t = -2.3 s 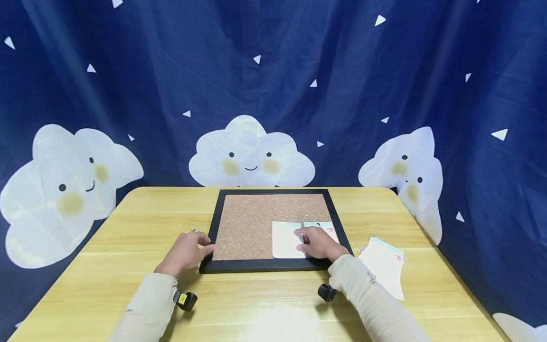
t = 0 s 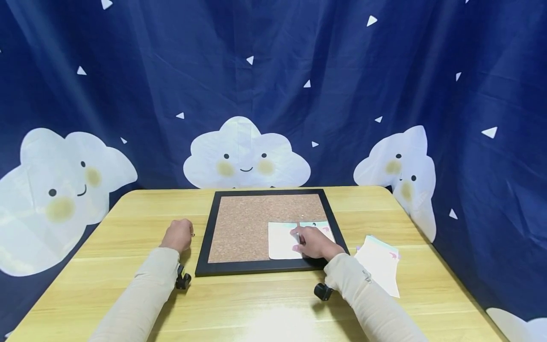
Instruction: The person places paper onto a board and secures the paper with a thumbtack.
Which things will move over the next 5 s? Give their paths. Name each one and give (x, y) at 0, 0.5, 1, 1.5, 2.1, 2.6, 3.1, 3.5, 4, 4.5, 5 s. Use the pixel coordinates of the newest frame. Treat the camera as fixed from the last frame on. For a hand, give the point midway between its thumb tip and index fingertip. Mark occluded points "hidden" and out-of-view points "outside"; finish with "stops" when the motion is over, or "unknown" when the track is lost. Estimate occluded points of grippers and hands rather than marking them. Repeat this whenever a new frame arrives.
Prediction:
small metal thumbtack: hidden hidden hidden hidden hidden (219, 216) (228, 218) (233, 221) (239, 221) (246, 218) (254, 218)
left hand: (186, 238) (190, 233) (192, 230) (198, 232) (209, 221) (216, 219) (223, 220) (229, 223) (235, 222) (244, 219) (250, 219)

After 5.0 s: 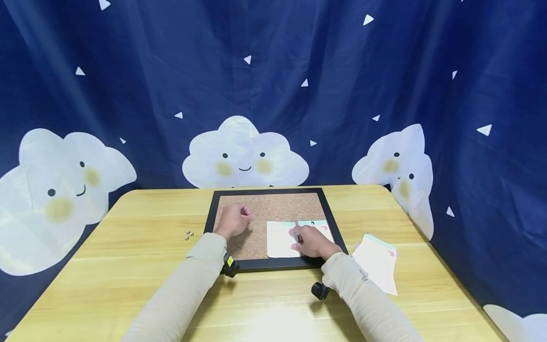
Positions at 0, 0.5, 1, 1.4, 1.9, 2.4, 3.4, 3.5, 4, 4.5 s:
small metal thumbtack: (252, 217) (256, 216) (259, 217) (263, 218) (269, 220) (272, 222) (281, 221) stops
left hand: (249, 218) (253, 217) (256, 221) (260, 219) (267, 223) (270, 224) (280, 223) stops

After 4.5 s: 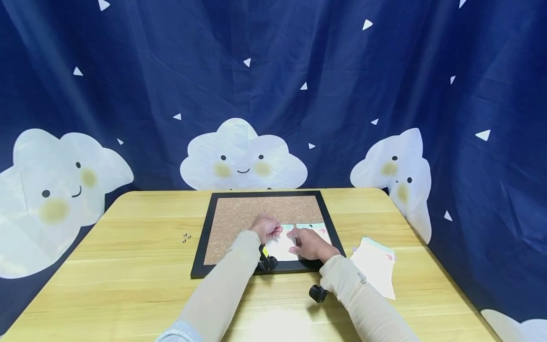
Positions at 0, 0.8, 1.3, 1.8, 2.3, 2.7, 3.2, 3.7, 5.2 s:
left hand: (279, 227) (278, 227) (277, 231) (277, 232) (277, 230) (276, 234) (275, 234) (272, 237) (228, 254)
right hand: (287, 244) (287, 244) (287, 244) (287, 245) (287, 244) (286, 244) (286, 245) (290, 245) (350, 241)

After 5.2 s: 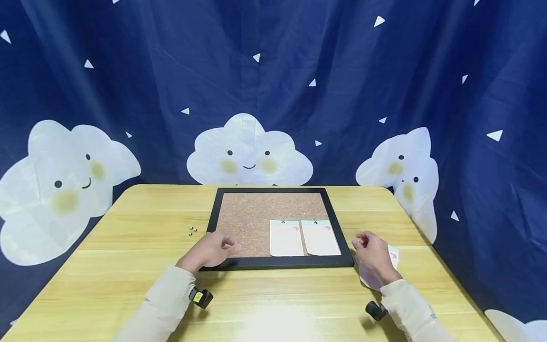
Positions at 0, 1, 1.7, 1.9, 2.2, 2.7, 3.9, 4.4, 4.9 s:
white note paper with mint top edge: (381, 259) (375, 257) (375, 257) (377, 256) (379, 259) (380, 261) (365, 233) (355, 232) (344, 232)
left hand: (234, 249) (227, 269) stops
right hand: (355, 239) (387, 256) (388, 254) (389, 254) (396, 249) (398, 248) (377, 236) (366, 233) (354, 232)

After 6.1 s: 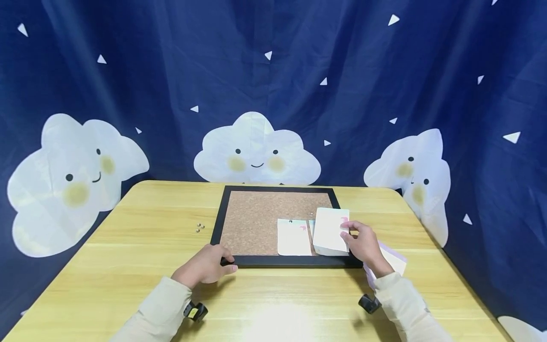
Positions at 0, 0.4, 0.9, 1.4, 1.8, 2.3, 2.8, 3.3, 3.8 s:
white note paper with mint top edge: (331, 229) (328, 230) (323, 229) (318, 230) (312, 231) (306, 230) (299, 230) (293, 230) (287, 229)
right hand: (342, 231) (338, 232) (334, 232) (328, 233) (323, 234) (316, 233) (309, 232) (303, 232) (297, 231)

